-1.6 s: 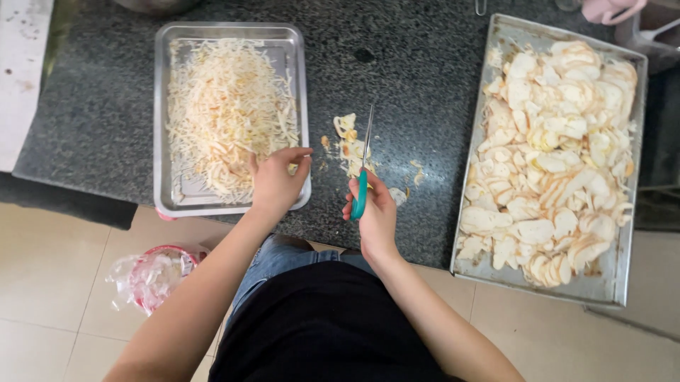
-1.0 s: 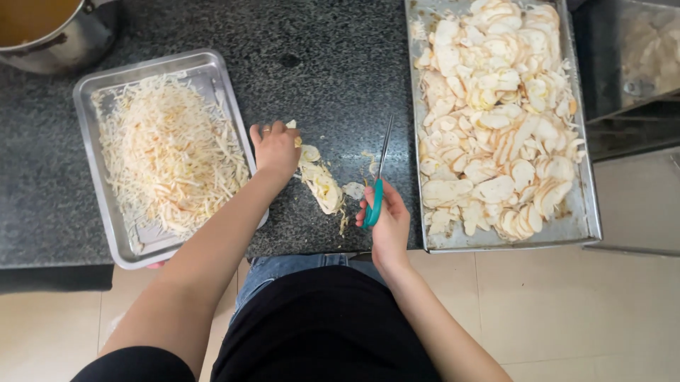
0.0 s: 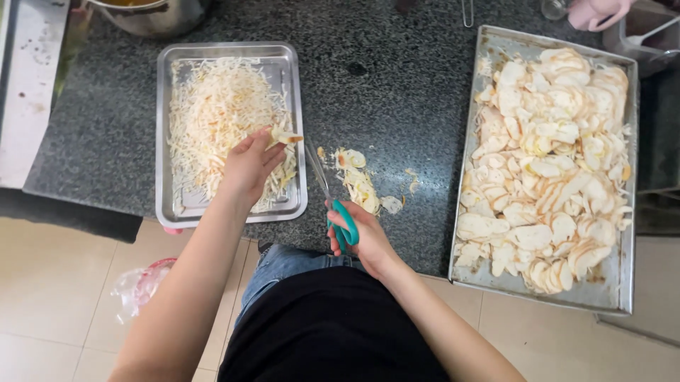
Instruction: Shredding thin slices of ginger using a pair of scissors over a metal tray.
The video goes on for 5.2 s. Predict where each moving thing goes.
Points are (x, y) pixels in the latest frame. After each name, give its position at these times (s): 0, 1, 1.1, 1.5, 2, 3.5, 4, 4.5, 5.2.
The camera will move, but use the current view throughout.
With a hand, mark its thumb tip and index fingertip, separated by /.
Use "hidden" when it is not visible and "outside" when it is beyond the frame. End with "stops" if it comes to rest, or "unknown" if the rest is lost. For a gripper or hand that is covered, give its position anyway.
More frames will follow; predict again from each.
teal-handled scissors: (330, 201) (288, 215) (287, 220) (290, 212) (277, 203) (281, 201) (279, 203) (277, 201) (252, 215)
brown-edged ginger slices: (283, 137) (226, 159) (218, 167) (213, 152) (228, 161) (237, 166) (236, 167) (226, 172) (191, 190)
left hand: (265, 133)/(269, 131) (215, 167)/(235, 131) (214, 175)/(228, 142) (216, 158)/(211, 148) (231, 159)/(230, 160) (241, 172)/(234, 164) (239, 173)/(231, 165) (218, 164)/(225, 166) (191, 184)/(196, 170)
right hand: (329, 210)/(327, 207) (307, 244)/(293, 213) (308, 246)/(293, 218) (292, 240)/(294, 207) (282, 215)/(276, 210) (279, 217)/(281, 204) (280, 220)/(282, 206) (279, 220)/(281, 205) (257, 232)/(255, 219)

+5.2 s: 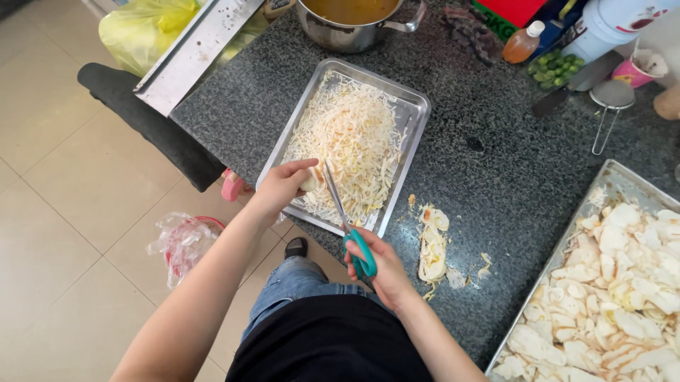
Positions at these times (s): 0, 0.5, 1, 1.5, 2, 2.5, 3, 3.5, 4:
left hand: (308, 172)/(315, 163) (318, 177)/(314, 171) stops

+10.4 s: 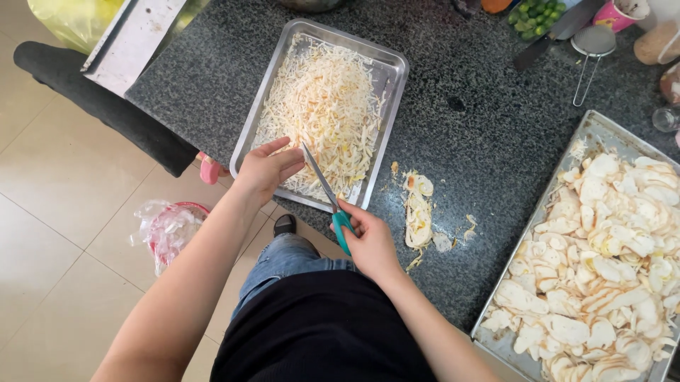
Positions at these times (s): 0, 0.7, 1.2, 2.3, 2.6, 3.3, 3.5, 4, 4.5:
teal-handled scissors: (336, 206) (330, 205) (330, 204) (383, 177) (387, 183) (470, 222) (477, 233) (497, 249) (507, 255)
left hand: (300, 153)/(285, 142) (296, 151)/(282, 142) (294, 150)/(280, 142) (311, 157)/(304, 116) (332, 137)/(334, 143) (390, 197)/(394, 193) (397, 200)/(403, 197) (413, 248)/(433, 232) (437, 231)/(439, 230)
right hand: (335, 229)/(339, 203) (331, 230)/(336, 202) (332, 232)/(334, 202) (386, 192)/(374, 182) (388, 204)/(381, 194) (469, 228)/(460, 230) (476, 238)/(467, 237) (498, 252)/(491, 254) (508, 256)/(499, 259)

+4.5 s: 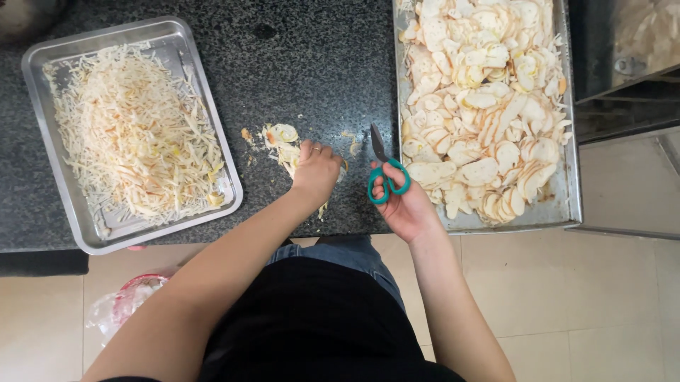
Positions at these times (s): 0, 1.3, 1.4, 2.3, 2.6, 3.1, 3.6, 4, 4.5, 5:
teal-handled scissors: (385, 161) (196, 213) (194, 212) (198, 213) (189, 213) (188, 214) (187, 214) (194, 214) stops
left hand: (332, 168)/(333, 165) (116, 170)/(134, 168) (116, 170)/(134, 168) (113, 173)/(128, 172) (116, 172)/(130, 171) (116, 172)/(129, 171) (108, 173)/(122, 173) (111, 174)/(127, 173) stops
right hand: (385, 162)/(381, 169) (198, 236)/(197, 206) (194, 238)/(198, 205) (204, 237)/(204, 207) (192, 240)/(192, 207) (189, 240)/(192, 207) (191, 241)/(193, 208) (201, 240)/(199, 209) stops

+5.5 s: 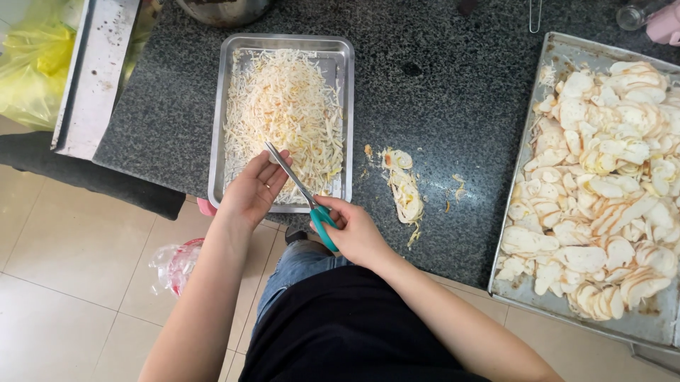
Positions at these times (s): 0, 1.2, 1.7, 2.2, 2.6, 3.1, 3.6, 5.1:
teal-handled scissors: (312, 203) (316, 205) (315, 204) (316, 204) (312, 204) (310, 204) (310, 204) (324, 195)
left hand: (264, 151)/(274, 152) (269, 154)/(276, 155) (270, 156)/(276, 155) (271, 157)/(277, 157) (271, 158)/(274, 159) (274, 158)/(270, 153) (275, 158)/(269, 152) (271, 162)/(255, 150)
right hand: (312, 227)/(316, 199) (315, 227)/(315, 200) (319, 228)/(316, 201) (323, 227)/(318, 200) (318, 230)/(315, 200) (315, 230)/(313, 200) (315, 230)/(312, 200) (318, 217)/(327, 192)

